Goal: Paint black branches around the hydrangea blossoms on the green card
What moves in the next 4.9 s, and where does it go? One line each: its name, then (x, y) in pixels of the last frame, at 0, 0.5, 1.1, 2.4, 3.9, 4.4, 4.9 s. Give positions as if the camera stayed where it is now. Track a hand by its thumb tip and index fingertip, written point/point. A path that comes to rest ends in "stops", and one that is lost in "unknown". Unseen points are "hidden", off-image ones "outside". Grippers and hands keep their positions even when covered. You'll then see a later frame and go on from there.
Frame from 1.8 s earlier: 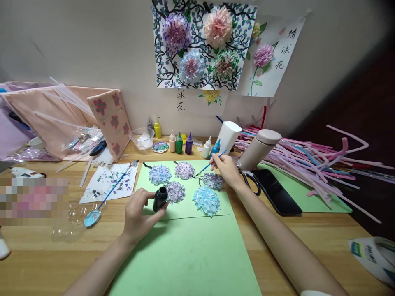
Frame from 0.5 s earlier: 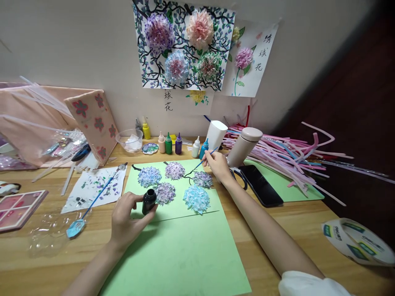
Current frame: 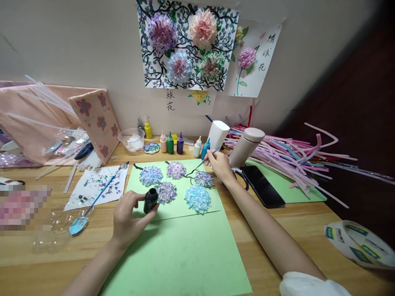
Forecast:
thin blue paintbrush: (204, 161) (205, 160) (208, 161) (213, 159) (214, 160) (209, 158) (209, 158)

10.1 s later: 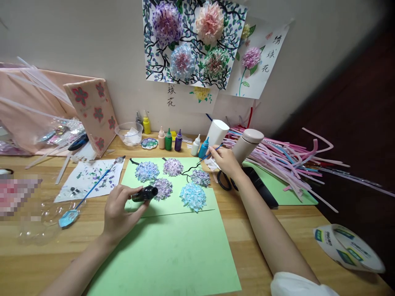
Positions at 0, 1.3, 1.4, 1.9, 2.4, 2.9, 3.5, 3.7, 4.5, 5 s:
small black paint bottle: (144, 194) (146, 196) (147, 195) (137, 193) (108, 179) (105, 175) (105, 174) (105, 174) (102, 175) (107, 176)
thin blue paintbrush: (210, 157) (184, 188) (182, 190) (209, 153) (147, 158) (130, 163) (131, 166) (131, 167) (130, 170) (133, 151)
left hand: (146, 197)/(142, 189) (143, 199)/(143, 191) (143, 199)/(144, 191) (142, 193)/(131, 194) (115, 179)/(108, 183) (113, 175)/(103, 178) (112, 175)/(103, 178) (113, 175)/(103, 177) (110, 175)/(101, 178) (114, 176)/(104, 176)
right hand: (209, 148)/(207, 157) (180, 187)/(173, 193) (180, 186)/(174, 194) (209, 147)/(200, 157) (150, 155)/(149, 159) (130, 164)/(128, 166) (130, 165)/(129, 169) (130, 165)/(130, 169) (127, 165)/(128, 174) (138, 144)/(130, 151)

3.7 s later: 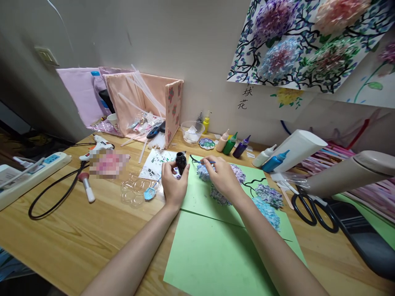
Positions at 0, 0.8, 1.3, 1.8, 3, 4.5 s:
small black paint bottle: (181, 163) (179, 163) (183, 165) (185, 168) (189, 167) (171, 161)
thin blue paintbrush: (203, 162) (204, 164) (226, 149) (222, 160) (216, 160) (210, 161)
left hand: (188, 165)/(179, 165) (186, 165)/(178, 165) (188, 166)/(180, 165) (187, 170)/(184, 163) (192, 170)/(188, 163) (177, 162)/(169, 161)
right hand: (204, 160)/(200, 163) (204, 160)/(200, 168) (238, 143)/(221, 148) (227, 152)/(217, 162) (214, 155)/(209, 165) (212, 155)/(206, 162)

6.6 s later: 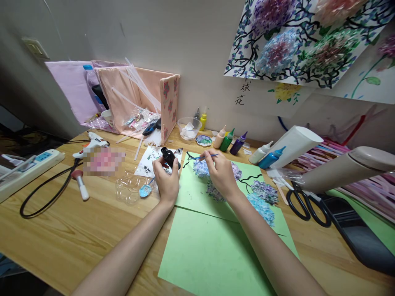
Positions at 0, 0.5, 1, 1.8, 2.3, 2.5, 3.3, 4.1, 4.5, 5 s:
thin blue paintbrush: (203, 157) (201, 158) (201, 158) (201, 160) (199, 161) (198, 162) (207, 154) (217, 150) (212, 151) (210, 152)
right hand: (205, 153)/(200, 160) (203, 156)/(199, 160) (202, 155)/(199, 161) (201, 155)/(198, 163) (199, 156)/(197, 165) (199, 157)/(196, 167) (208, 151)/(204, 155) (223, 145)/(213, 151) (215, 146)/(209, 151) (213, 147)/(208, 154)

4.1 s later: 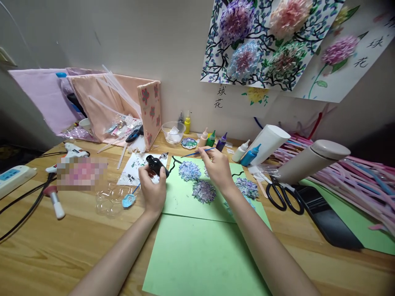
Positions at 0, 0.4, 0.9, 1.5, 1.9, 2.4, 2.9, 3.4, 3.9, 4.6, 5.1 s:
small black paint bottle: (156, 165) (156, 165) (157, 165) (157, 165) (157, 164) (157, 165) (157, 164) (158, 164) (165, 168) (169, 169) (169, 169)
thin blue paintbrush: (197, 153) (194, 154) (192, 155) (195, 155) (199, 155) (205, 153) (210, 153) (212, 151) (210, 149) (190, 161) (192, 159)
left hand: (163, 168)/(155, 169) (162, 167)/(155, 168) (164, 168)/(156, 167) (163, 168)/(156, 168) (163, 167)/(156, 168) (164, 167)/(156, 167) (164, 167)/(156, 167) (165, 167)/(157, 167) (170, 171)/(163, 164) (170, 172)/(166, 165) (172, 172)/(167, 165)
right hand: (201, 148)/(194, 154) (196, 149)/(192, 154) (194, 151)/(191, 158) (197, 151)/(194, 156) (201, 150)/(197, 155) (206, 148)/(203, 153) (211, 148)/(207, 153) (215, 146)/(211, 151) (210, 143)/(202, 151) (186, 161)/(181, 164) (188, 160)/(184, 164)

